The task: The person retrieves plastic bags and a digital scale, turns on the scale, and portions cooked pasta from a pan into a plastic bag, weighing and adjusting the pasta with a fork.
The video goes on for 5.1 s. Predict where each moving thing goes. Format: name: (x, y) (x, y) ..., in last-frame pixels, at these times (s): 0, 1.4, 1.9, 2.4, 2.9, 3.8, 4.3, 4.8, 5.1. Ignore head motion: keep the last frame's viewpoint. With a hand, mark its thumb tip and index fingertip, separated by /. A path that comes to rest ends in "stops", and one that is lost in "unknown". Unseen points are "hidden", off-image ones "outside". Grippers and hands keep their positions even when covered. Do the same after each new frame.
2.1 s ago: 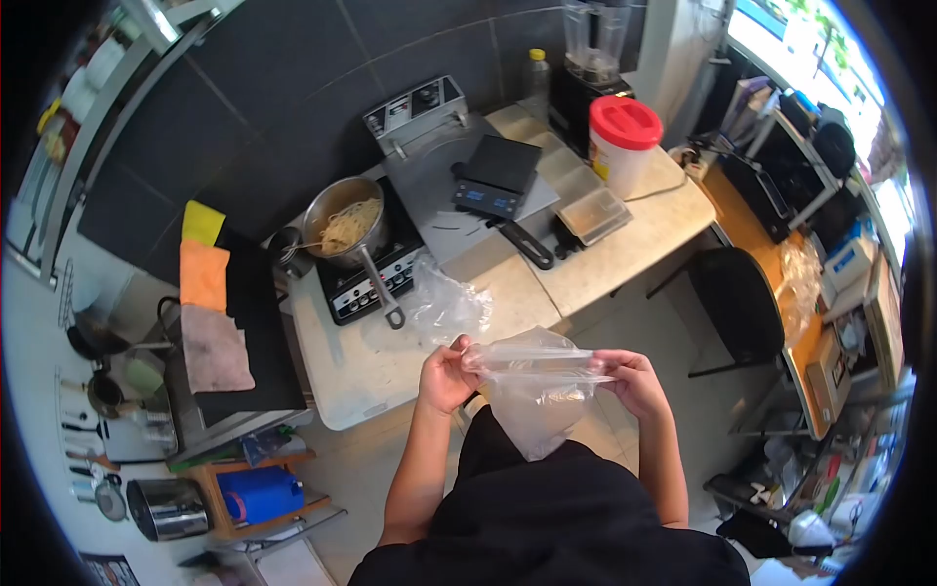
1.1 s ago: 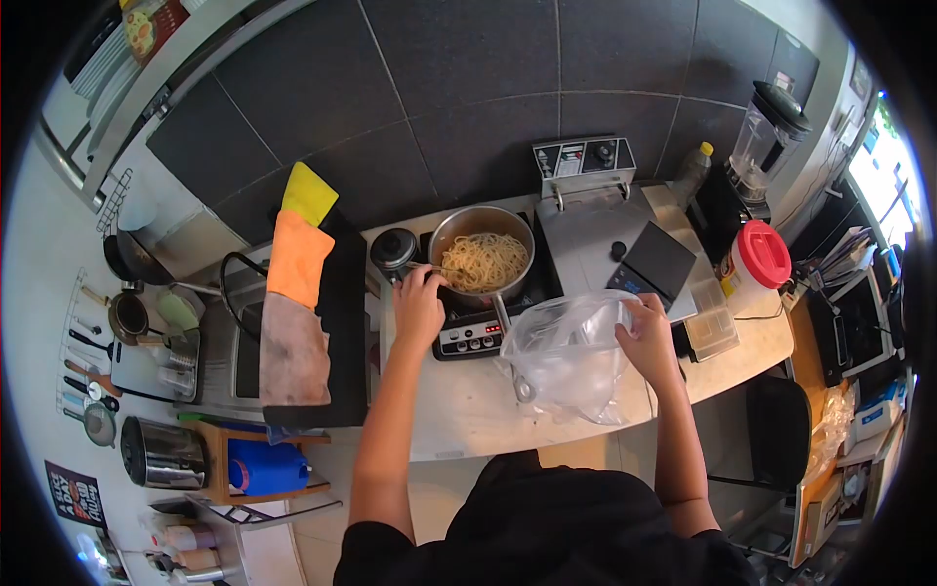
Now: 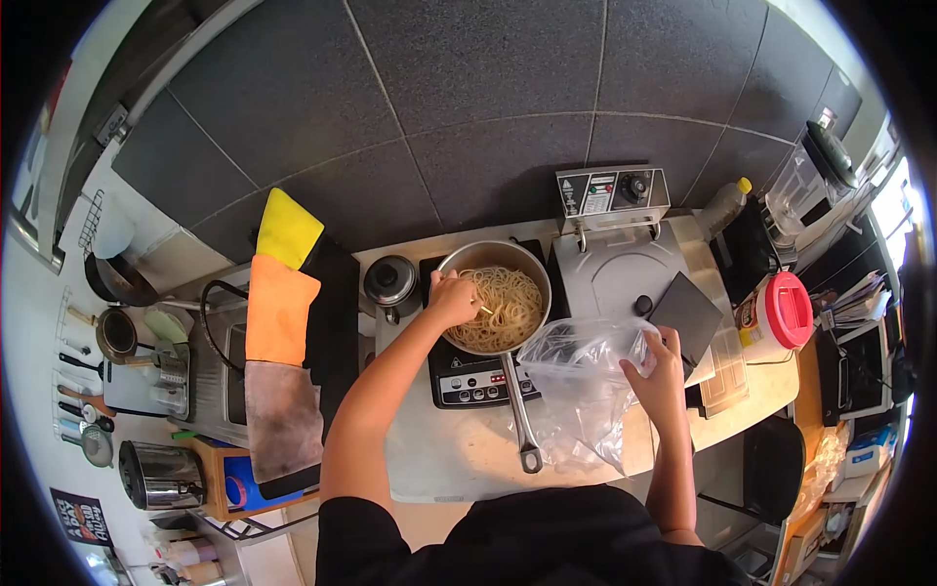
clear zip bag: (586, 378) (609, 361) (612, 328) (572, 252) (544, 260) (554, 262) (567, 235) (561, 214) (514, 231)
gold fork: (483, 308) (490, 303) (483, 287) (445, 271) (403, 221) (443, 142) (458, 205) (478, 216) (486, 243)
left hand: (478, 305)/(469, 304) (481, 302)/(474, 296) (472, 288)/(466, 290) (427, 272)/(421, 279) (380, 226)/(372, 233) (420, 152)/(403, 168) (436, 213)/(425, 218) (473, 227)/(472, 229) (479, 252)/(477, 252)
right hand: (626, 367)/(646, 332) (649, 358)/(666, 323) (648, 325)/(667, 282) (590, 234)/(603, 192) (556, 245)/(534, 205) (530, 250)/(529, 195) (523, 230)/(525, 171) (493, 268)/(467, 210) (482, 224)/(473, 166)

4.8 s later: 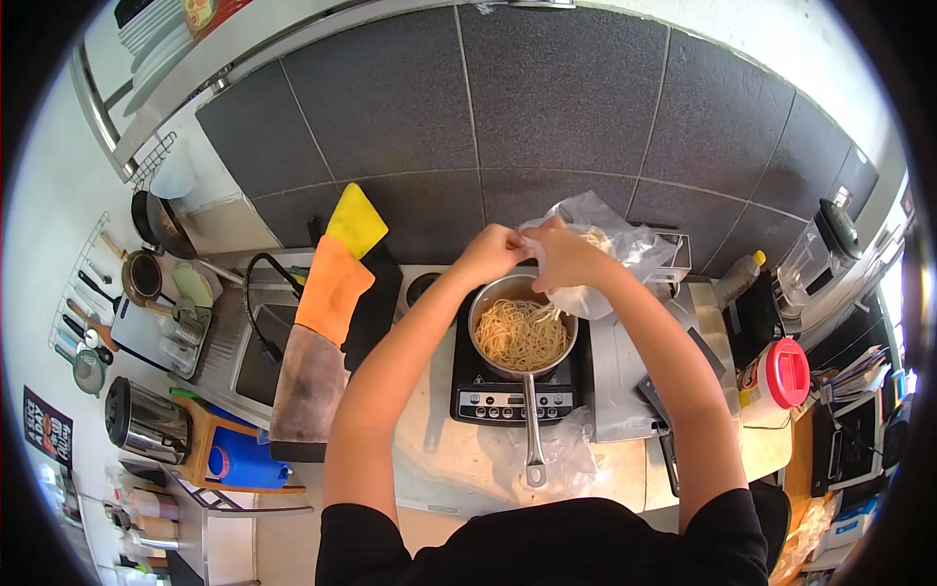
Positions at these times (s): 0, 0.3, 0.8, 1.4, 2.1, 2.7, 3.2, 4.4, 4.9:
clear zip bag: (603, 252) (566, 257) (558, 286) (575, 307) (577, 313) (592, 349) (593, 353) (589, 325) (597, 323)
gold fork: (533, 246) (536, 269) (530, 286) (533, 291) (517, 309) (516, 317) (521, 338) (538, 325) (557, 323)
left hand: (529, 253)/(527, 255) (531, 274)/(528, 275) (500, 295)/(495, 295) (507, 319)/(502, 314) (493, 323)/(500, 310) (499, 329)/(503, 325) (506, 334)/(507, 342) (517, 331)/(525, 334) (538, 327)/(539, 331)
right hand: (544, 286)/(528, 236) (545, 246)/(542, 201) (600, 288)/(614, 254) (609, 353)/(630, 307) (600, 338)/(628, 284) (615, 384)/(633, 330) (614, 395)/(628, 338) (606, 353)/(631, 288) (620, 344)/(637, 283)

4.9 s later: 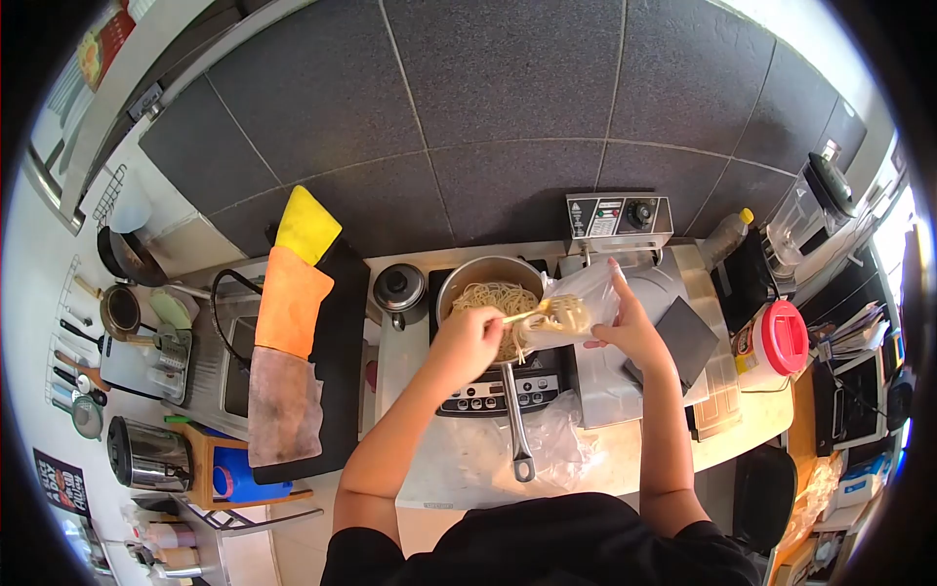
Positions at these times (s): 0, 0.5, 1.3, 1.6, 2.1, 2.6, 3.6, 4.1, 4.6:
gold fork: (524, 314) (516, 302) (484, 303) (480, 298) (492, 304) (495, 293) (511, 302) stops
left hand: (503, 321)/(505, 324) (502, 320)/(498, 308) (464, 300)/(466, 301) (462, 293)/(464, 291) (474, 297)/(469, 298) (472, 279)/(464, 278) (488, 291)/(475, 289) (540, 287)/(536, 283) (487, 284)/(477, 283)
right hand: (599, 329)/(613, 258) (605, 328)/(618, 261) (612, 336)/(627, 267) (612, 336)/(627, 263) (610, 336)/(625, 264) (610, 340)/(627, 268) (606, 338)/(621, 268) (604, 329)/(623, 265) (617, 336)/(635, 272)

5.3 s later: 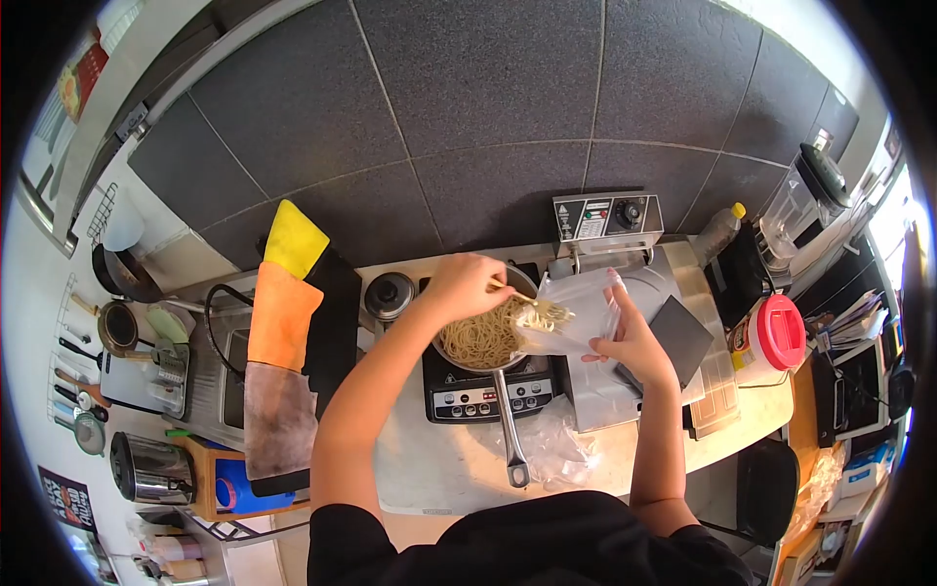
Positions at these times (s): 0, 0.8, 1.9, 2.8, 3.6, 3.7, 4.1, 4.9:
clear zip bag: (565, 315) (562, 307) (528, 282) (663, 263) (661, 305) (660, 313) (676, 352) (676, 352)
gold fork: (521, 296) (519, 306) (458, 218) (579, 177) (627, 228) (619, 231) (540, 272) (506, 301)
left hand: (509, 294)/(493, 287) (501, 308)/(498, 305) (460, 279)/(442, 273) (601, 252)/(580, 244) (640, 289)/(616, 279) (631, 296)/(606, 283) (522, 300)/(522, 306) (474, 315)/(474, 314)
right hand: (596, 344)/(613, 272) (586, 337)/(597, 261) (547, 302)/(543, 231) (749, 293)/(746, 236) (753, 347)/(751, 342) (755, 344)/(757, 346) (642, 372)/(642, 359) (503, 427)/(514, 397)

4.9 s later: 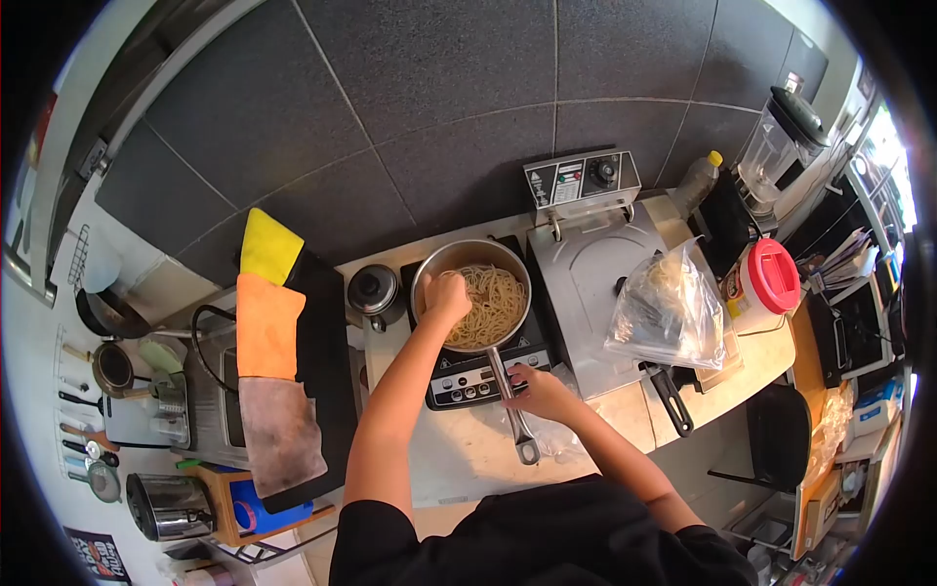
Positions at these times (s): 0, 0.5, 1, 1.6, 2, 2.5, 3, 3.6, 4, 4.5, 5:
gold fork: (490, 276) (476, 292) (452, 270) (474, 292) (472, 281) (476, 289) (479, 296) (480, 290) (466, 288) (443, 269) (435, 244)
left hand: (459, 296)/(459, 295) (463, 294)/(462, 293) (438, 274)/(439, 274) (463, 290)/(463, 288) (461, 282)/(457, 280) (460, 268)/(460, 265) (471, 295)/(469, 293) (469, 297)/(467, 296) (456, 296)/(456, 295) (432, 276)/(432, 274) (422, 253)/(423, 251)
right hand: (505, 405)/(512, 373) (507, 404)/(506, 368) (505, 407)/(507, 368) (506, 408)/(508, 368) (506, 407)/(505, 364) (506, 407)/(504, 362) (506, 406)/(504, 362) (511, 401)/(514, 356) (522, 390)/(527, 350) (572, 347)/(572, 325) (597, 345)/(597, 323)

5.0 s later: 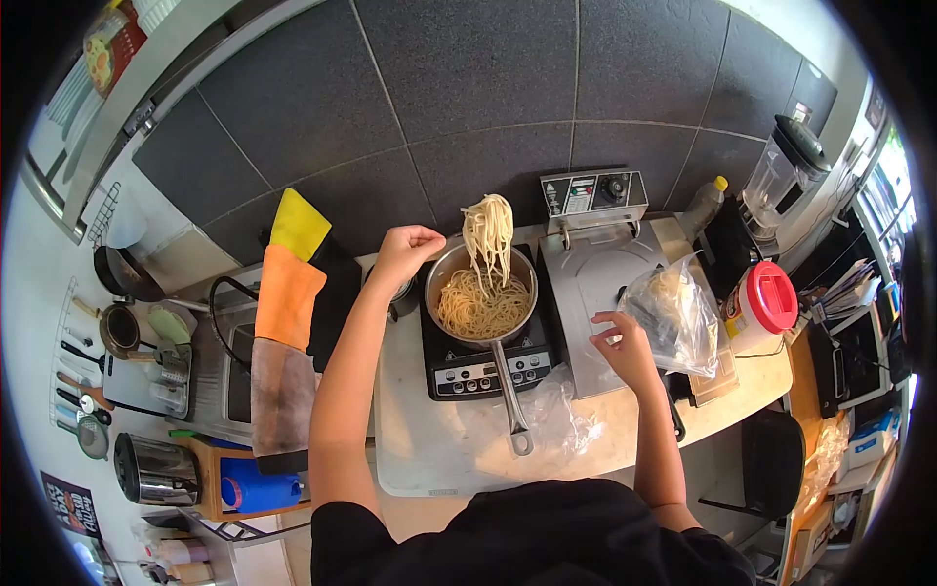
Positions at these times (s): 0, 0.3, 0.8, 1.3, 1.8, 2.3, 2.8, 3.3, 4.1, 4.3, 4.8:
clear zip bag: (672, 315) (672, 315) (672, 315) (672, 315) (661, 313) (661, 313) (677, 309) (667, 282) (681, 286) (685, 278) (686, 277)
gold fork: (455, 234) (459, 244) (459, 249) (459, 238) (492, 232) (559, 228) (645, 216) (708, 190) (698, 223) (690, 237) (694, 260)
left hand: (442, 241)/(444, 240) (447, 250)/(447, 249) (447, 256)/(447, 255) (446, 245)/(445, 244) (478, 236)/(476, 237) (543, 228)/(541, 229) (628, 213)/(622, 212) (692, 188)/(685, 187) (688, 220)/(680, 218) (677, 232)/(669, 228) (681, 253)/(677, 248)
right hand: (595, 340)/(596, 320) (588, 346)/(588, 327) (580, 351)/(580, 331) (608, 345)/(610, 327) (684, 371)/(683, 358) (699, 358)/(707, 350) (704, 299)/(694, 272) (705, 287)/(699, 240) (733, 280)/(719, 229) (731, 277)/(722, 223) (722, 280)/(710, 216)

